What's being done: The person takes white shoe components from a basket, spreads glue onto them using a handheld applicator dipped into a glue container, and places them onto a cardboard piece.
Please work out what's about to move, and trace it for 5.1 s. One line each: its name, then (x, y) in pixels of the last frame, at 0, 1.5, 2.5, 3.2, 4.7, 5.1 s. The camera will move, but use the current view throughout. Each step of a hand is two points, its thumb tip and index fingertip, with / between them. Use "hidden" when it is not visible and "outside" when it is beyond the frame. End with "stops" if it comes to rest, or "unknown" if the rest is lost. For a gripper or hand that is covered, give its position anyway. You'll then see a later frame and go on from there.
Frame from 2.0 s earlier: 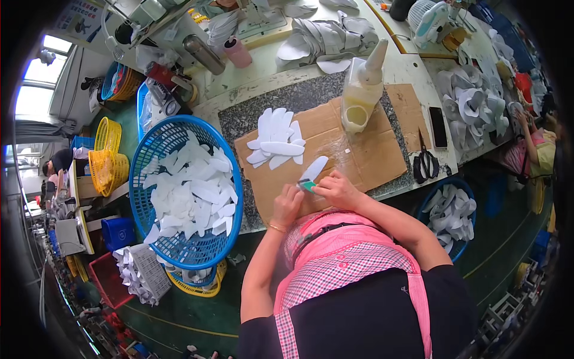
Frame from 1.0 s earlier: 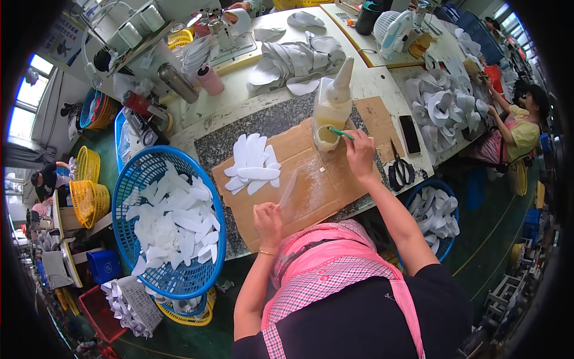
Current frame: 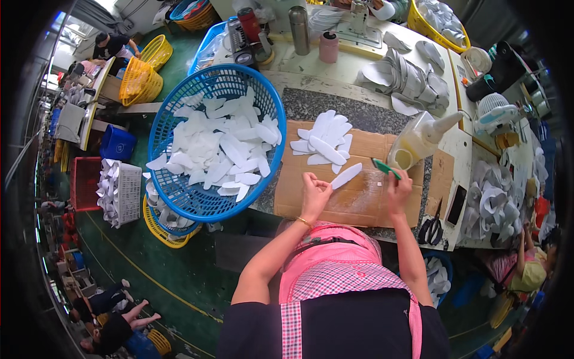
green glue brush: (385, 168) (414, 180) (382, 181) (380, 181) (416, 168) (407, 165)
white oblong shoe piece: (327, 151) (321, 162) (344, 188) (356, 190) hidden hidden
left hand: (330, 184)/(316, 177) (308, 159)/(308, 151) (326, 193)/(314, 181) (335, 203)/(338, 198) (299, 149)/(303, 133) (307, 159)/(309, 149)
right hand: (391, 173)/(391, 171) (422, 185)/(418, 186) (388, 187)/(389, 184) (376, 198)/(376, 190) (420, 174)/(420, 171) (412, 172)/(412, 169)

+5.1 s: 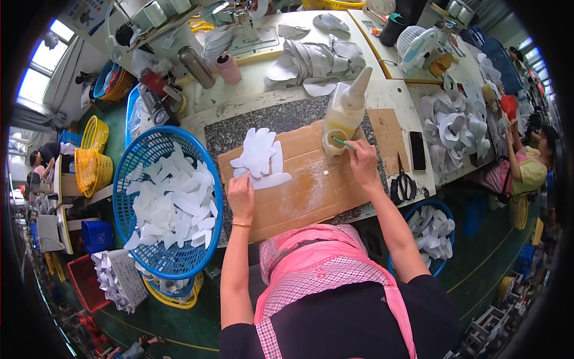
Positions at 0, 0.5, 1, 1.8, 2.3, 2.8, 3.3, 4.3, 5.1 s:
green glue brush: (343, 143) (348, 149) (327, 172) (340, 159) (316, 184) (323, 168) (346, 141) (318, 174) (309, 192)
white oblong shoe piece: hidden hidden (303, 190) (300, 177) (303, 187) (300, 184) (201, 174) hidden hidden
white oblong shoe piece: (272, 180) (272, 180) (272, 180) (272, 180) (272, 180) (272, 180) (272, 180) (297, 190) (297, 186)
left hand: (250, 182)/(248, 173) (242, 177)/(238, 167) (286, 200)/(283, 195) (285, 192)/(269, 182) (294, 206)/(293, 204) (290, 204)/(288, 201) (201, 168)/(190, 171) (286, 205)/(272, 202) (291, 208)/(288, 209)
right hand: (351, 146)/(349, 143) (354, 153)/(355, 152) (328, 181)/(328, 177) (341, 165)/(342, 163) (322, 185)/(321, 183) (331, 174)/(329, 172) (353, 144)/(353, 142) (319, 182)/(318, 179) (323, 184)/(323, 182)

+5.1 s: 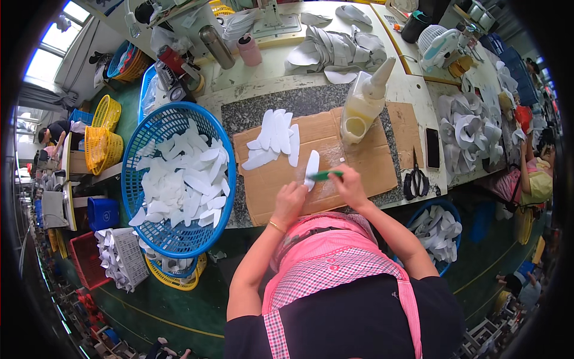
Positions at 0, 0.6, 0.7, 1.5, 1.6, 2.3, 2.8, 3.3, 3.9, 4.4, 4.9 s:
green glue brush: (324, 176) (317, 164) (328, 142) (363, 135) (362, 136) (304, 187) (356, 139) (309, 171) (319, 164) (356, 126) (377, 122)
left hand: (303, 191)/(301, 192) (301, 193)/(296, 189) (300, 186)/(294, 185) (286, 152)/(287, 137) (287, 152)/(290, 140) (300, 196)/(295, 195) (288, 181)/(276, 182) (293, 187)/(280, 188) (284, 168)/(266, 168) (220, 148)/(211, 129) (299, 157)/(296, 158)
right hand: (338, 169)/(338, 167) (326, 170)/(322, 167) (334, 144)/(332, 141) (372, 136)/(372, 135) (371, 137)/(371, 136) (320, 186)/(315, 185) (357, 143)/(357, 141) (323, 176)/(321, 172) (331, 165)/(330, 163) (365, 129)/(365, 126) (384, 118)/(383, 117)

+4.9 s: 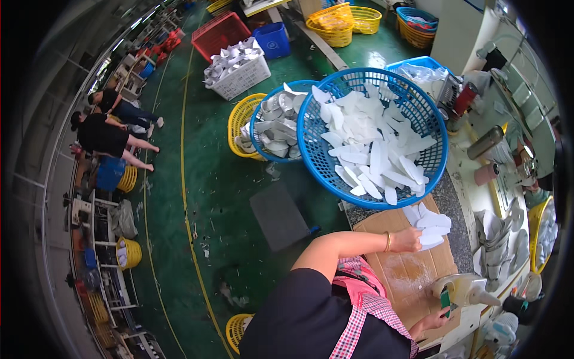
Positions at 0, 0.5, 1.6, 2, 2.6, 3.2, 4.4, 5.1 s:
green glue brush: (446, 302) (430, 266) (412, 279) (395, 260) (442, 295) (438, 305) (404, 268) (441, 296)
white oblong shoe piece: (432, 232) (408, 259) (402, 256) (401, 256) (421, 162) hidden hidden hidden
white oblong shoe piece: hidden hidden hidden hidden hidden (429, 229) (398, 256) (425, 215)
left hand: (412, 246)/(411, 245) (390, 268)/(390, 265) (389, 250)/(384, 239) (386, 249)/(380, 237) (402, 180)/(409, 166) (406, 233)/(412, 232) (380, 251)/(381, 238) (400, 216)/(398, 197)
right hand: (450, 307)/(449, 306) (428, 273)/(430, 271) (416, 286)/(417, 286) (397, 276)/(400, 273) (442, 299)/(441, 299) (439, 309)/(436, 308) (405, 278)/(408, 276) (438, 301)/(440, 299)

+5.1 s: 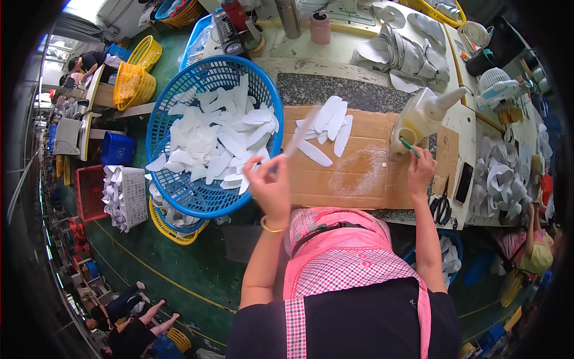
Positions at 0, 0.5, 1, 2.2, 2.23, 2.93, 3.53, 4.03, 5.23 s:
green glue brush: (409, 146) (406, 153) (391, 157) (393, 156) (380, 162) (386, 156) (413, 144) (384, 153) (365, 153)
white oblong shoe piece: (314, 153) (322, 153) (345, 165) (359, 168) (358, 168) (363, 160) (267, 114) hidden hidden
white oblong shoe piece: hidden hidden hidden hidden hidden hidden hidden (347, 152) (340, 164)
left hand: (285, 162)/(265, 155) (296, 157)/(302, 142) (318, 173)/(315, 166) (333, 186)/(335, 184) (334, 190)/(337, 189) (337, 178)/(338, 178) (302, 128)/(299, 113) (334, 176)/(342, 170) (323, 178)/(309, 173)
right hand: (413, 152)/(412, 148) (411, 158)/(411, 157) (391, 164)/(393, 163) (393, 164)/(393, 162) (386, 169)/(385, 167) (391, 160)/(392, 158) (417, 148)/(417, 147) (391, 158)/(390, 157) (368, 162)/(370, 156)

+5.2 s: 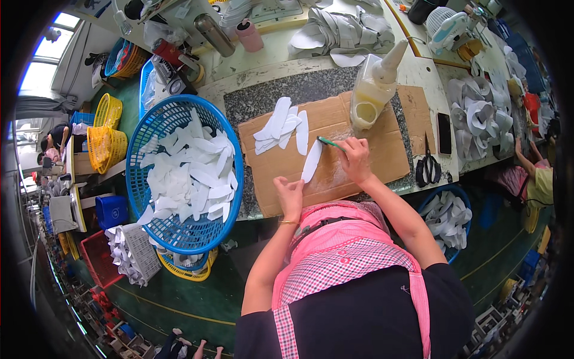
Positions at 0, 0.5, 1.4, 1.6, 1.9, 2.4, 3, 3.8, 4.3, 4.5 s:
green glue brush: (330, 143) (372, 121) (375, 133) (324, 168) (314, 175) (322, 172) (340, 158) (377, 125) (338, 138) (316, 183)
white oblong shoe piece: (312, 161) (283, 142) hidden hidden hidden hidden hidden hidden hidden hidden
white oblong shoe piece: hidden hidden (302, 141) (315, 163) (316, 164) (311, 162) (310, 160) hidden hidden hidden
left hand: (300, 180)/(286, 179) (267, 165)/(251, 169) (297, 167)/(299, 161) (311, 192)/(313, 187) (310, 187)/(306, 185) (300, 182)/(286, 182) (299, 177)/(283, 179) (289, 145)/(286, 137) (313, 188)/(312, 184) (309, 185)/(305, 180)
right hand: (336, 150)/(336, 144) (375, 126)/(375, 125) (384, 134)/(382, 134) (335, 161)/(336, 159) (329, 182)/(322, 177) (336, 166)/(337, 164) (349, 160)/(349, 158) (386, 126)/(385, 127) (343, 143)/(344, 140) (329, 185)/(325, 183)

